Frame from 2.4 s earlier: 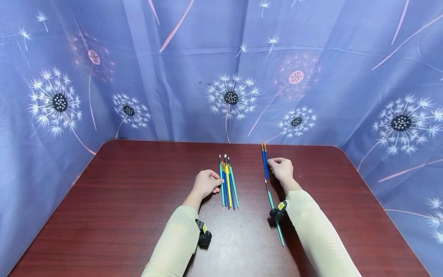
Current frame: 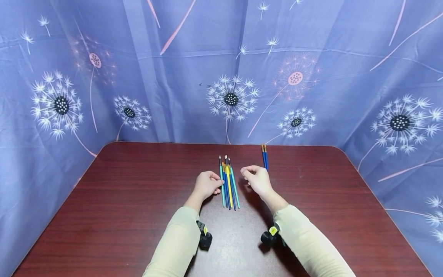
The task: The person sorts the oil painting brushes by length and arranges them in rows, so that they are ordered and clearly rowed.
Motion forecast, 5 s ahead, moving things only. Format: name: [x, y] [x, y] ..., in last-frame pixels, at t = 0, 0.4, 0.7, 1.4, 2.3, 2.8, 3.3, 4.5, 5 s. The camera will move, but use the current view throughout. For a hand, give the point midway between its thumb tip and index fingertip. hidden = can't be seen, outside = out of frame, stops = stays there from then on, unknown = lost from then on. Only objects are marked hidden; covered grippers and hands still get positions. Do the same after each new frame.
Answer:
teal paintbrush: [235, 183] [235, 183] [235, 183] [234, 183] [239, 181] [241, 180] [244, 178] [265, 180] [273, 185]
right hand: [244, 170] [239, 173] [237, 176] [236, 182] [240, 182] [244, 179] [247, 179] [266, 178] [275, 184]

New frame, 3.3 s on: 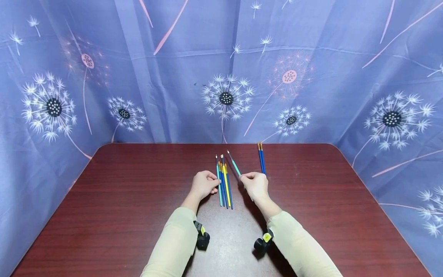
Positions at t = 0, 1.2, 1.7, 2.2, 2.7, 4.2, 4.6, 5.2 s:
teal paintbrush: [241, 177] [262, 178] [270, 182] [275, 190] [277, 197] [278, 206] stops
right hand: [244, 177] [263, 177] [272, 182] [277, 191] [280, 199] [279, 208] [274, 207] [275, 208]

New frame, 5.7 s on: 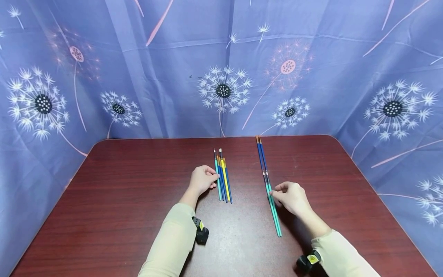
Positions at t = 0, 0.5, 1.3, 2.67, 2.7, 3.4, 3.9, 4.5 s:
right hand: [275, 191] [268, 183] [243, 178] [231, 180] [231, 180] [231, 176] [233, 177] [236, 176]

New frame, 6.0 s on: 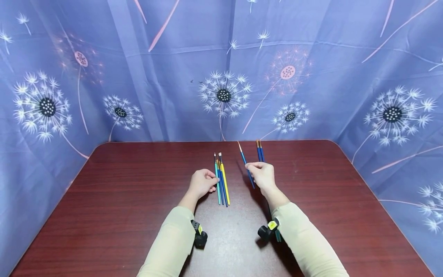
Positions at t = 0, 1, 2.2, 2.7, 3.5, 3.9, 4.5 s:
thin blue paintbrush: [246, 165] [262, 161] [269, 157] [267, 157] stops
right hand: [249, 166] [264, 162] [271, 155] [270, 156] stops

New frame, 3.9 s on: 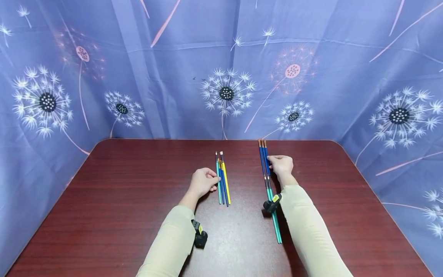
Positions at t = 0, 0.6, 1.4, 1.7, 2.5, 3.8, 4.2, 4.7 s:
right hand: [271, 158] [271, 158] [271, 159] [269, 161] [245, 172] [229, 179] stops

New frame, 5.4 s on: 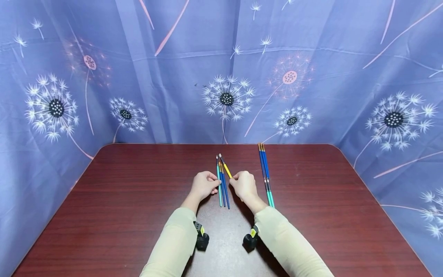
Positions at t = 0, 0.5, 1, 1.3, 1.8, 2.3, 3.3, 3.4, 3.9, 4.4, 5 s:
yellow paintbrush: [230, 178] [231, 177] [233, 177] [234, 176] [239, 176] [244, 175] [259, 177] [261, 178] [270, 182] [278, 188] [280, 199]
right hand: [233, 181] [234, 180] [236, 179] [237, 179] [242, 178] [248, 179] [261, 177] [262, 177] [273, 178] [281, 182] [282, 195]

